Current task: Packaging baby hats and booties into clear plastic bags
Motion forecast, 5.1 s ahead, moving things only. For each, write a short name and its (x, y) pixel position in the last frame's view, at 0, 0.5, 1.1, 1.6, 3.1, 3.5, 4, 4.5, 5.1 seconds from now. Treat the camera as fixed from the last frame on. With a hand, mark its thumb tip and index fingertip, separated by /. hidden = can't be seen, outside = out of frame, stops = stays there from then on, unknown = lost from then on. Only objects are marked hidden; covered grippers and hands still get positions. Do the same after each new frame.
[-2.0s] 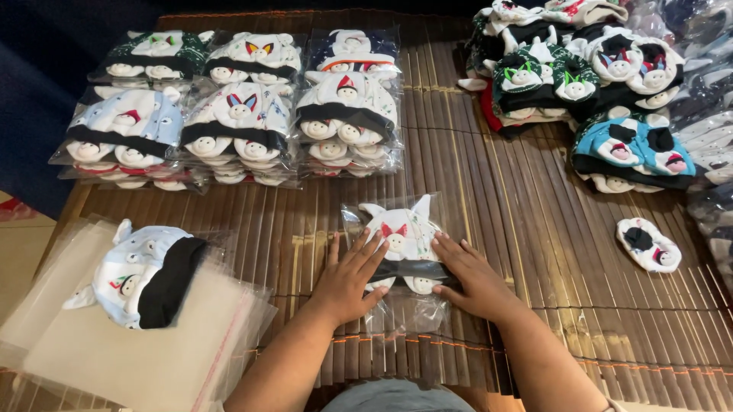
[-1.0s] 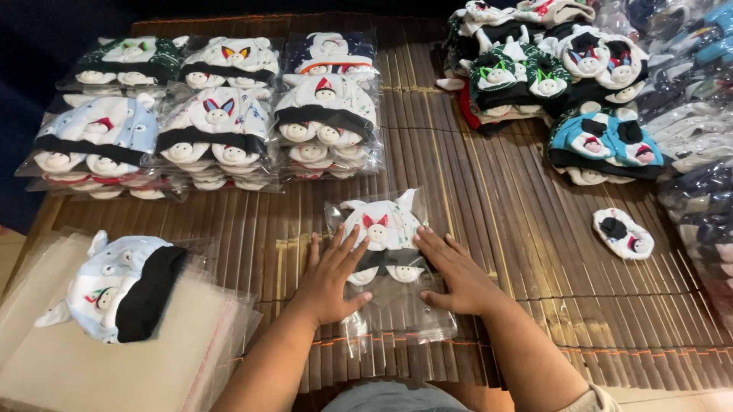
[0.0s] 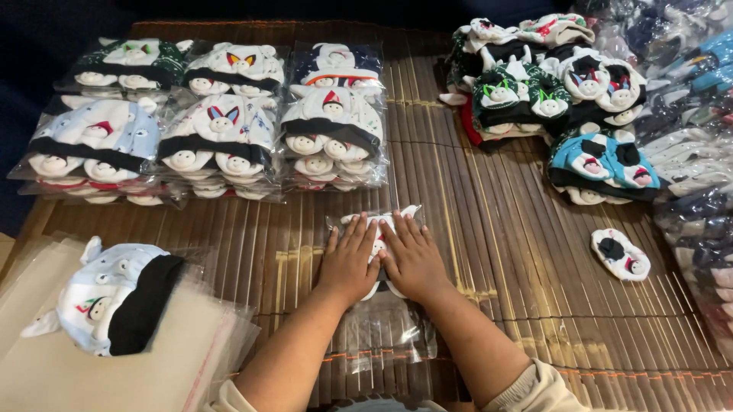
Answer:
bagged white hat and booties set with red-eared face: (380, 252) (379, 253) (385, 255) (389, 256) (387, 257) (390, 260) (396, 252) (394, 259) (398, 261)
left hand: (377, 259)/(374, 221) (377, 258)/(377, 220) (336, 281)/(327, 289) (334, 308)/(334, 308) (332, 297)/(333, 295) (329, 294)/(333, 293) (340, 292)/(340, 290) (342, 301)/(339, 301) (344, 301)/(338, 300)
right hand: (381, 254)/(382, 222) (381, 254)/(385, 220) (448, 284)/(448, 277) (449, 302)/(450, 304) (459, 293)/(456, 292) (463, 294)/(465, 294) (462, 294)/(463, 288) (452, 301)/(451, 299) (454, 309)/(458, 307)

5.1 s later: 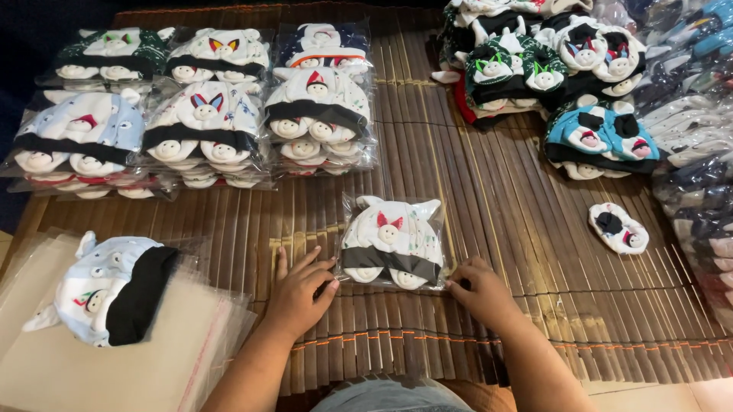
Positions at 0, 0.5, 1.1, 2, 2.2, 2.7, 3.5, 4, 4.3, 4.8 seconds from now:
left hand: (338, 283)/(333, 283) (338, 269)/(334, 268) (334, 262)/(330, 268) (359, 222)/(350, 199) (378, 227)/(372, 198) stops
right hand: (449, 288)/(453, 286) (454, 264)/(457, 260) (439, 234)/(441, 232) (400, 222)/(407, 199) (384, 229)/(386, 202) stops

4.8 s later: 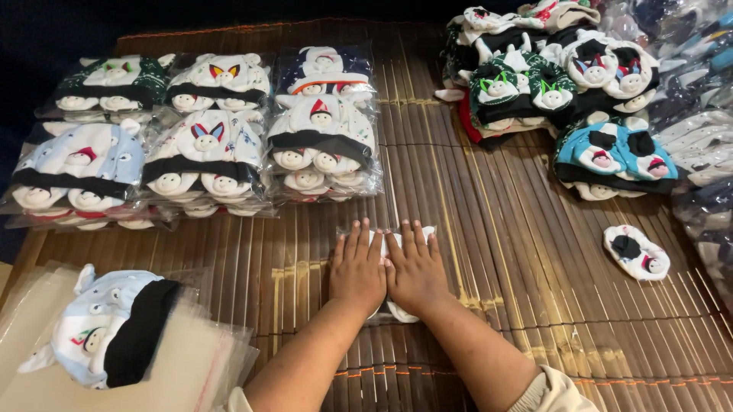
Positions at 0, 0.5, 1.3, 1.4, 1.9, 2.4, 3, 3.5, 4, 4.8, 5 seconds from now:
bagged white hat and booties set with red-eared face: (386, 272) (386, 271) (387, 281) (388, 280) (384, 294) (389, 304) (404, 285) (458, 213) (442, 159) (418, 153) (421, 156)
left hand: (382, 262)/(379, 231) (381, 263)/(378, 231) (329, 258)/(335, 238) (334, 275)/(335, 260) (343, 304)/(330, 290) (355, 307)/(352, 288) (357, 295)/(354, 267) (335, 286)/(329, 256) stops
right hand: (388, 262)/(390, 234) (388, 263)/(395, 230) (413, 271)/(417, 237) (382, 334)/(383, 273) (390, 349)/(384, 302) (402, 366)/(404, 308) (460, 306)/(455, 281) (507, 222)/(515, 203) (482, 162)/(478, 146) (454, 155)/(456, 148) (459, 156)/(470, 142)

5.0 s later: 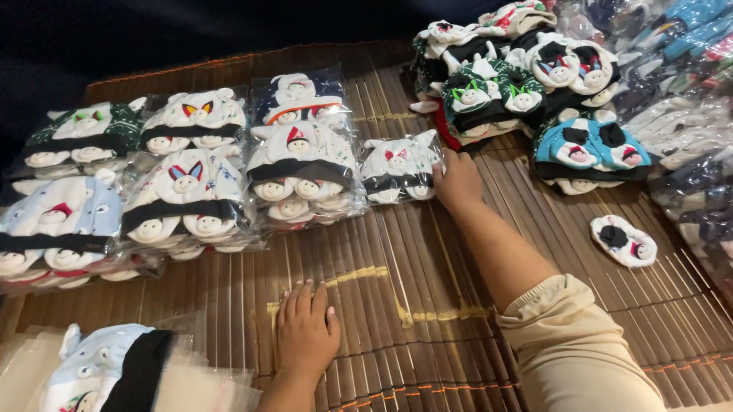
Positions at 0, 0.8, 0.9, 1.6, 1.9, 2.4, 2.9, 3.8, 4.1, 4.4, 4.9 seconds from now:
turquoise and white baby hat with ears: (591, 148) (591, 150) (589, 148) (605, 109) (511, 147) (375, 286) (378, 301) (368, 312) (378, 311) stops
turquoise baby bootie: (573, 145) (573, 145) (573, 145) (594, 86) (517, 110) (347, 297) (353, 328) (303, 304) (301, 311) (307, 316) (307, 316)
turquoise baby bootie: (622, 147) (622, 146) (618, 141) (529, 199) (489, 225) (398, 285) (397, 307) (395, 317) (431, 293) (457, 292) (463, 303)
left hand: (330, 311)/(321, 285) (327, 313)/(320, 288) (328, 313)/(319, 288) (328, 312)/(321, 285) (327, 311)/(320, 287) (328, 319)/(318, 286) (365, 348)/(353, 305) (312, 328)/(308, 308) (340, 345)/(337, 315) (358, 346)/(342, 309) (378, 363)/(370, 317)
right hand: (437, 166)/(446, 151) (595, 195)/(591, 149) (600, 186)/(592, 148) (620, 107)/(628, 95) (537, 138)/(539, 137) (375, 320)/(367, 291) (408, 353)/(393, 316) (414, 333)/(409, 311) (460, 295)/(452, 277) (473, 310)/(472, 277) (416, 357)/(398, 318)

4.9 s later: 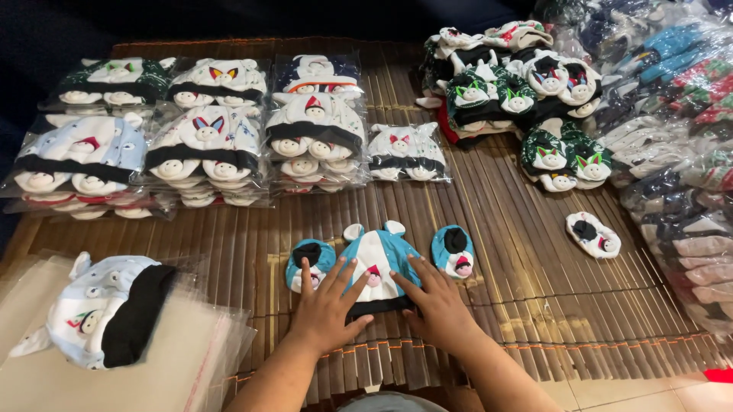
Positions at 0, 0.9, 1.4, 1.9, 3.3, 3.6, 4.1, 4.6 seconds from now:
turquoise and white baby hat with ears: (378, 269) (382, 265) (391, 233) (383, 261) (382, 266) (384, 264) stops
turquoise baby bootie: (454, 251) (454, 251) (454, 251) (454, 251) (454, 251) (454, 251) (455, 246) (492, 256)
left hand: (371, 316)/(368, 272) (341, 294)/(358, 272) (330, 256)/(352, 212) (351, 293)/(374, 264) (385, 285)/(376, 247) (391, 295)/(387, 256) (389, 305)/(394, 275) (385, 276)/(388, 274)
right hand: (407, 313)/(395, 274) (437, 290)/(419, 267) (456, 238)/(425, 218) (435, 286)/(413, 263) (389, 267)/(384, 238) (416, 268)/(404, 231) (463, 280)/(448, 256) (519, 263)/(518, 261)

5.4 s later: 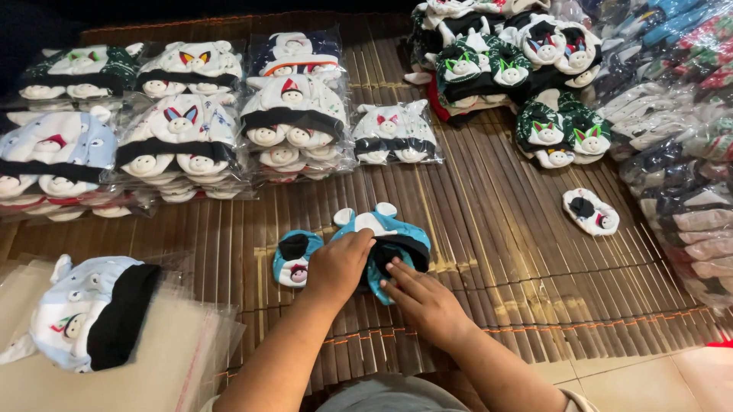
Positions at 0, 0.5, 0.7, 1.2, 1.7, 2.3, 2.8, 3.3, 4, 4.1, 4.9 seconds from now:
turquoise and white baby hat with ears: (380, 240) (378, 242) (380, 242) (373, 245) (380, 248) (381, 249) (357, 250) (373, 251) stops
turquoise baby bootie: (297, 257) (297, 257) (297, 257) (297, 257) (293, 257) (290, 253) (398, 253) (400, 260) (358, 285) (357, 288) (361, 291)
turquoise baby bootie: (387, 272) (411, 273) (413, 276) (410, 281) (408, 287) stops
left hand: (368, 241)/(365, 237) (375, 263)/(386, 259) (374, 270)/(383, 262) (363, 280)/(372, 269) (373, 279)/(383, 259) (371, 279)/(377, 266) (364, 285)/(358, 261) (354, 280)/(352, 272) (343, 263)/(343, 256) (344, 267)/(344, 257) (346, 284)/(354, 269)
right hand: (394, 300)/(383, 280) (406, 284)/(401, 281) (418, 280)/(401, 269) (387, 288)/(383, 276) (297, 290)/(279, 267) (305, 269)/(291, 253) (430, 246)/(420, 239) (411, 288)/(409, 263) (367, 310)/(355, 283) (366, 309)/(355, 281) (355, 316)/(354, 293)

